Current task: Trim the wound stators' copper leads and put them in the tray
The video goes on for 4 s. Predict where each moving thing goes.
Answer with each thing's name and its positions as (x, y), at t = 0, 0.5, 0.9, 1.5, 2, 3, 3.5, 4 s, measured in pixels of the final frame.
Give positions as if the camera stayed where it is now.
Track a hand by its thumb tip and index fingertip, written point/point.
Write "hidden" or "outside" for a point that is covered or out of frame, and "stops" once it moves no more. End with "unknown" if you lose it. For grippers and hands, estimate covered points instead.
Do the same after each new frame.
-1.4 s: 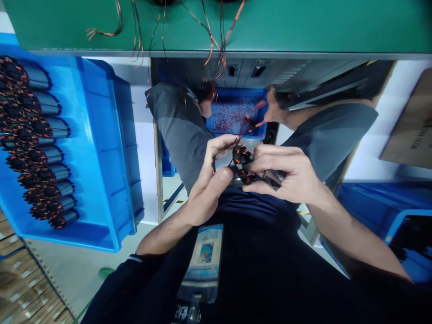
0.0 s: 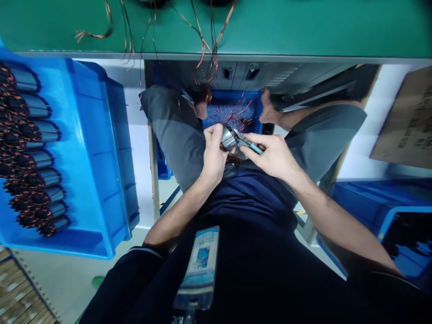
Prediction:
blue-handled wire cutters: (248, 143) (269, 160) (266, 161) (269, 166) (265, 160) (253, 147) (249, 153) (247, 159)
copper-wound steel stator: (229, 139) (233, 150) (236, 156) (236, 162) (236, 162) (212, 155) outside outside
left hand: (223, 121)/(220, 129) (225, 138)/(224, 137) (227, 148)/(226, 142) (231, 152)/(223, 147) (228, 136)/(223, 149) (195, 139)/(198, 143) (57, 168)/(13, 158) (21, 137)/outside
right hand: (241, 149)/(233, 137) (261, 162)/(246, 129) (266, 164)/(250, 130) (258, 165)/(242, 147) (258, 161)/(246, 131) (249, 154)/(235, 131) unknown

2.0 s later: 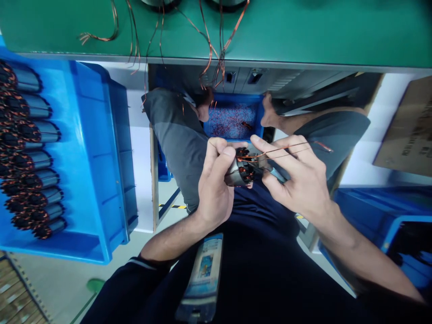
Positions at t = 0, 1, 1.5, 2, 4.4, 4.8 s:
blue-handled wire cutters: (270, 167) (256, 153) (253, 159) (250, 164) (277, 188) (247, 145)
copper-wound steel stator: (240, 167) (217, 161) (22, 171) outside (52, 154) (52, 154)
copper-wound steel stator: (161, 3) (161, 3) (161, 3) (161, 3) (235, 156) (223, 148)
left hand: (233, 143)/(227, 155) (200, 145)/(202, 148) (56, 170)/(12, 159) (21, 139)/outside (248, 181)/(231, 168) unknown
right hand: (262, 167)/(251, 137) (253, 160)/(239, 137) unknown

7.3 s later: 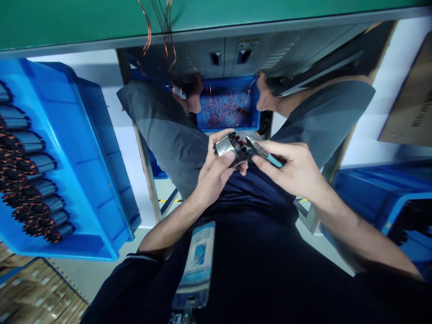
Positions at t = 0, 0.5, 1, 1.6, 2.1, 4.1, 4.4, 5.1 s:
blue-handled wire cutters: (265, 154) (275, 169) (270, 172) (269, 168) (263, 163) hidden (230, 156) (284, 155)
copper-wound steel stator: (230, 149) (233, 156) (229, 158) (228, 157) (226, 158) (30, 198) outside (28, 186)
copper-wound steel stator: hidden hidden hidden hidden hidden hidden outside (201, 76)
left hand: (235, 148)/(233, 135) (228, 167)/(235, 136) (224, 171)/(232, 136) (222, 166)/(229, 138) (213, 143)/(220, 141) (55, 196)/(26, 187) (20, 189)/outside unknown
right hand: (256, 160)/(243, 144) (272, 170)/(252, 139) (269, 171)/(248, 141) (265, 170)/(243, 143) (257, 166)/(241, 129) unknown

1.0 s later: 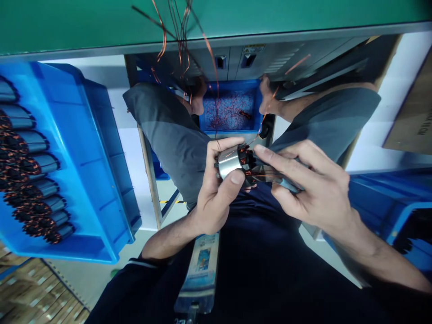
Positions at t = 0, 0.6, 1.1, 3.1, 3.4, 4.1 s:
blue-handled wire cutters: (278, 179) (276, 175) (271, 170) hidden (234, 160) (289, 161)
copper-wound steel stator: (236, 163) (235, 162) (233, 164) (32, 198) outside (34, 190)
copper-wound steel stator: hidden hidden hidden hidden outside (210, 81)
left hand: (233, 178)/(240, 143) (230, 172)/(237, 144) (222, 149)/(228, 147) (57, 197)/(27, 187) (22, 190)/outside unknown
right hand: (276, 177)/(258, 149) (271, 176)/(251, 150) (263, 171)/(250, 135) unknown

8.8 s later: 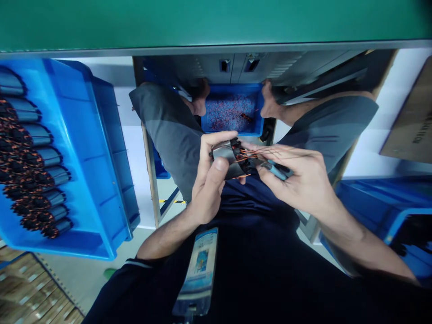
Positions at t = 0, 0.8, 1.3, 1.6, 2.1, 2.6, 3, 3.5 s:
blue-handled wire cutters: (273, 168) (274, 172) (266, 159) (266, 160) (265, 167) (268, 170) (271, 169) (264, 175)
left hand: (221, 165)/(233, 135) (234, 159)/(237, 134) (234, 149)/(232, 133) (225, 150)/(221, 140) (222, 158)/(228, 158) (212, 144)/(219, 150) (222, 153)/(229, 158) (220, 158)/(221, 157)
right hand: (260, 169)/(244, 147) (265, 171)/(247, 146) (258, 160)/(243, 143) (262, 161)/(244, 131) (261, 172)/(239, 140) (263, 172)/(250, 138) (268, 171)/(246, 142) (260, 175)/(241, 135)

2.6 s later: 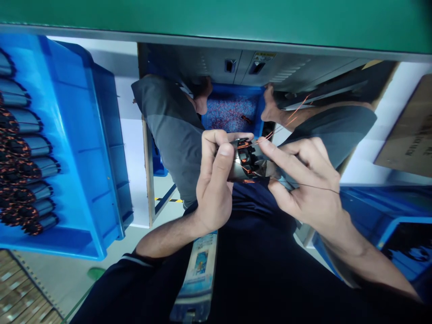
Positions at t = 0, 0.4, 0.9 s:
left hand: (225, 143)/(229, 150) (234, 153)/(239, 159) (231, 159)/(230, 157)
right hand: (270, 175)/(262, 140) (275, 175)/(259, 143) (266, 178)/(254, 136)

